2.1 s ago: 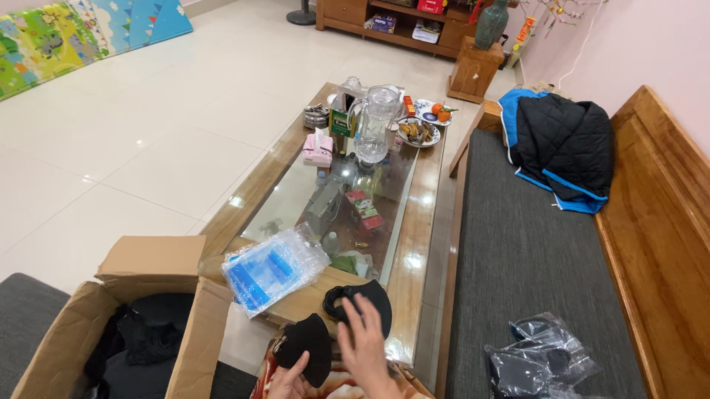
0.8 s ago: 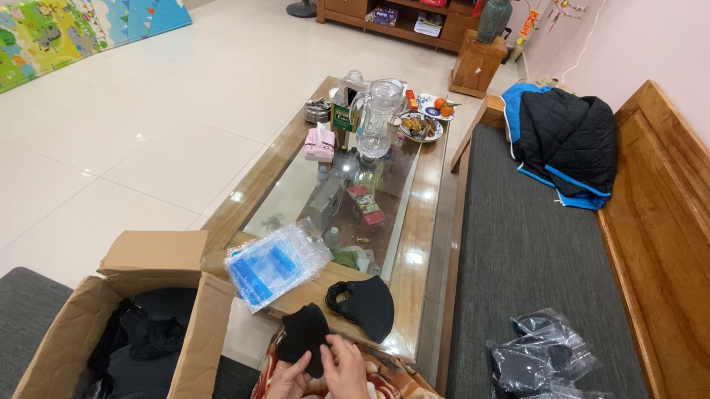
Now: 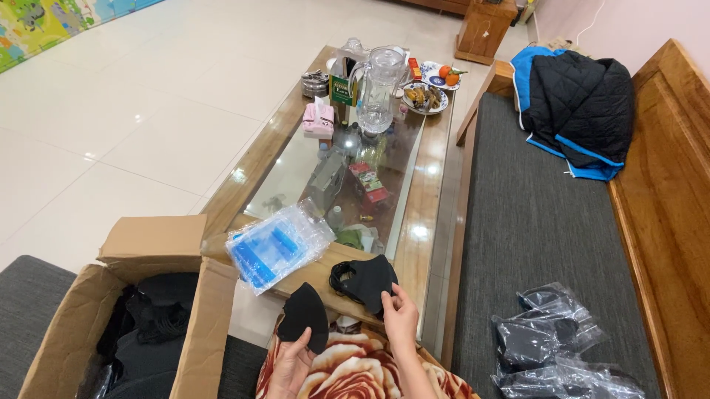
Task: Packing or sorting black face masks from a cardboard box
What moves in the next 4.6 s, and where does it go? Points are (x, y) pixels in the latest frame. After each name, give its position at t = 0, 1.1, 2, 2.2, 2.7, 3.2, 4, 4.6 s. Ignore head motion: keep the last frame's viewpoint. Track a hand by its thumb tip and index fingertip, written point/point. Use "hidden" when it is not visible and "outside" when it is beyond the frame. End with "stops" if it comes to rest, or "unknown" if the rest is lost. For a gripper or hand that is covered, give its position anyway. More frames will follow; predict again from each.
left hand: (310, 330)/(303, 311) (310, 325)/(320, 326) (318, 331)/(323, 321) (321, 333)/(321, 319) (319, 332)/(319, 318) (313, 328)/(315, 318) (305, 326)/(314, 324) (308, 329)/(315, 326)
right hand: (386, 292)/(392, 283) (352, 302)/(355, 277) (330, 319)/(331, 290) (324, 314)/(322, 290) (319, 315)/(321, 314) (322, 331)/(322, 323) (380, 294)/(384, 288) (384, 293)/(389, 281)

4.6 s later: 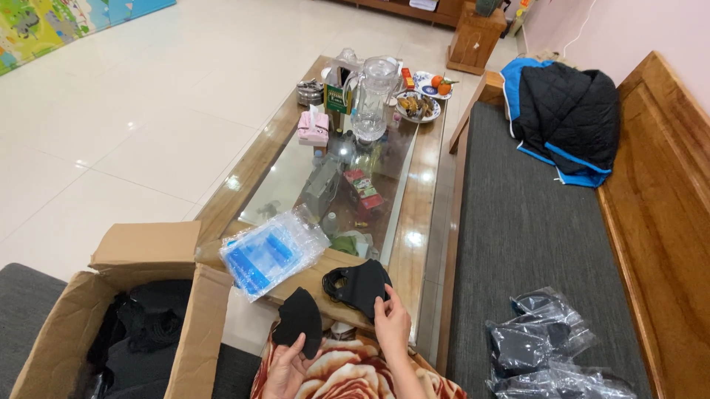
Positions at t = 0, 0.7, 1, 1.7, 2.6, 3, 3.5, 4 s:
left hand: (303, 335)/(310, 332) (303, 333)/(313, 332) (305, 333)/(314, 329) (308, 333)/(312, 322) (308, 334)/(310, 333) (312, 338)/(310, 324) (305, 337)/(292, 353) (308, 340)/(306, 337)
right hand: (379, 298)/(385, 286) (382, 300)/(386, 286) (382, 299)/(385, 286) (322, 328)/(325, 308) (314, 342)/(312, 331) (325, 333)/(325, 329) (371, 298)/(373, 292) (384, 302)/(390, 289)

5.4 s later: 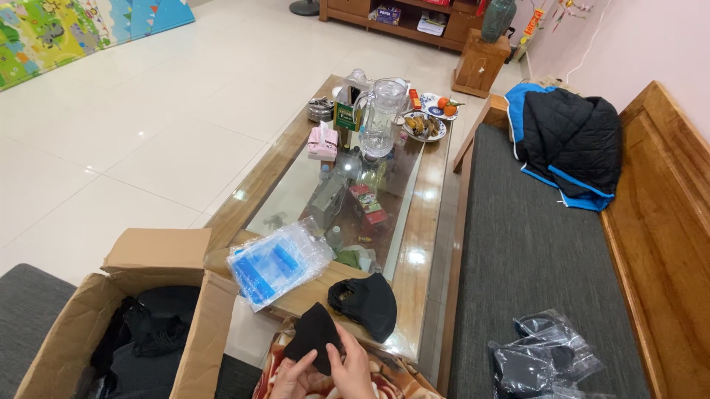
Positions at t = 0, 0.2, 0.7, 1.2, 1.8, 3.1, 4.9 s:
small bunch of black face masks: (314, 337) (314, 336) (308, 333) (309, 331) (303, 337) (320, 339) (328, 343)
black face mask: hidden hidden hidden hidden (324, 315) (373, 300) hidden
right hand: (330, 343)/(333, 321) (331, 344)/(338, 315) (328, 342)/(326, 333) (326, 345)/(327, 338) (349, 322)/(349, 314) (385, 312)/(388, 298) (342, 346)/(350, 318)

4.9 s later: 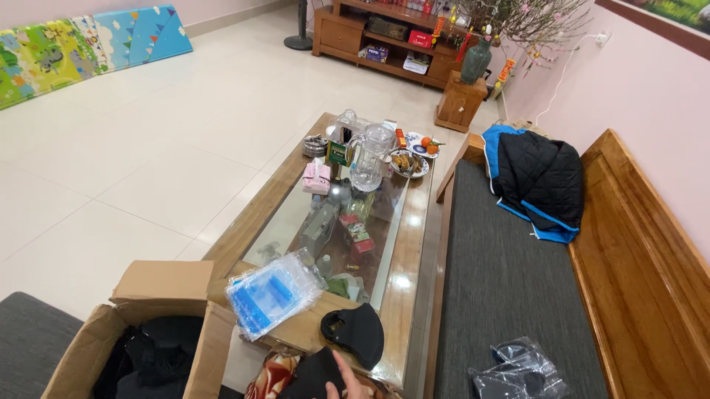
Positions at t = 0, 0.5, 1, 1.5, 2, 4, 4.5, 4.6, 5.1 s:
small bunch of black face masks: (315, 375) (307, 372) (302, 373) (285, 378) (292, 377) (306, 369) (307, 366) (327, 336) (357, 328)
right hand: (328, 378)/(336, 349) (325, 387)/(325, 375) (326, 378)/(323, 369) (370, 345)/(372, 345) (374, 346)/(377, 339) (322, 388)/(320, 383) (333, 368)/(331, 361) (346, 354)/(346, 354) (377, 348)/(379, 346)

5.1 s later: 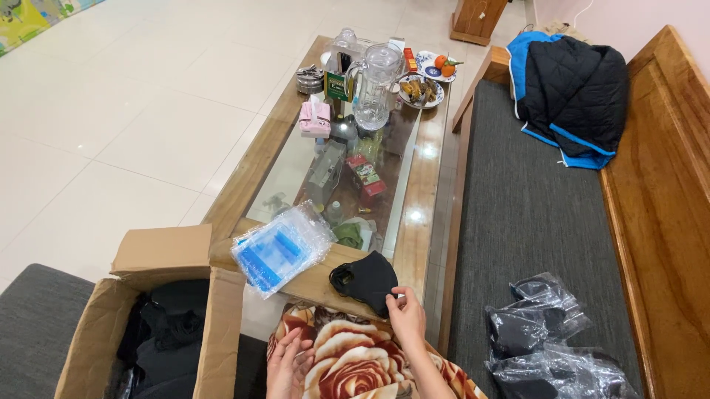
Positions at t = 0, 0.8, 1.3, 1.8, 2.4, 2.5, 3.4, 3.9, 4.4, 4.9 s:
left hand: (298, 337)/(299, 329) (337, 296)/(333, 278) (352, 291)/(362, 257) (362, 298)/(371, 267) (356, 299)/(380, 268) (357, 296)/(380, 266) (347, 299)/(370, 263) (362, 290)/(380, 273) (363, 298)/(381, 275) (364, 302)/(383, 280)
right hand: (390, 298)/(392, 294) (370, 290)/(394, 275) (369, 294)/(376, 275) (373, 299)/(380, 272) (380, 293)/(380, 276) (380, 294)/(381, 274) (384, 290)/(382, 279) (383, 288)/(383, 276) (385, 294)/(384, 277) (387, 298)/(384, 281)

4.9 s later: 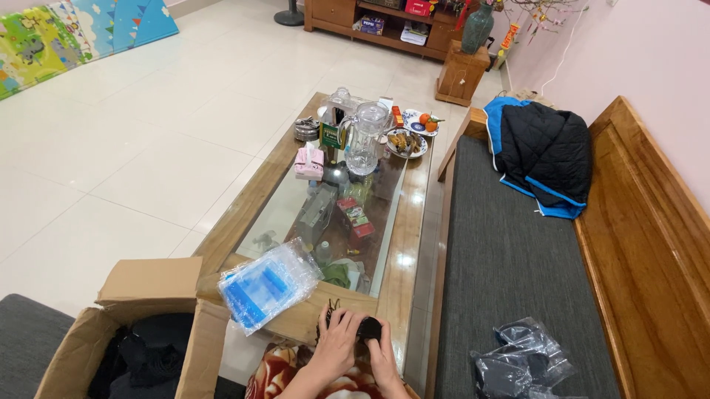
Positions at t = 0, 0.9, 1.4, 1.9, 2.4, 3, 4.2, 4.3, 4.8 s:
stack of black face masks: (358, 327) (344, 352) (343, 348) (356, 327) (370, 325) (385, 321) (369, 334) (369, 335) (375, 327)
clear plastic bag with blue print: (270, 285) (270, 285) (270, 285) (270, 285) (265, 282) (321, 292) (334, 290) (337, 290) (351, 297)
left hand: (348, 341)/(367, 318) (340, 342)/(337, 325) (337, 336)/(333, 323) (328, 323)/(314, 309) (276, 312)/(278, 294) (304, 324)/(321, 307) (345, 324)/(345, 321) (348, 327)/(350, 319) (359, 345)/(370, 328)
right hand: (372, 338)/(368, 321) (358, 351)/(351, 339) (347, 350)/(352, 335) (361, 330)/(361, 322) (375, 326)/(381, 320) (390, 323)/(396, 316) (369, 331)/(371, 323) (368, 332)/(368, 322) (372, 321)/(373, 317)

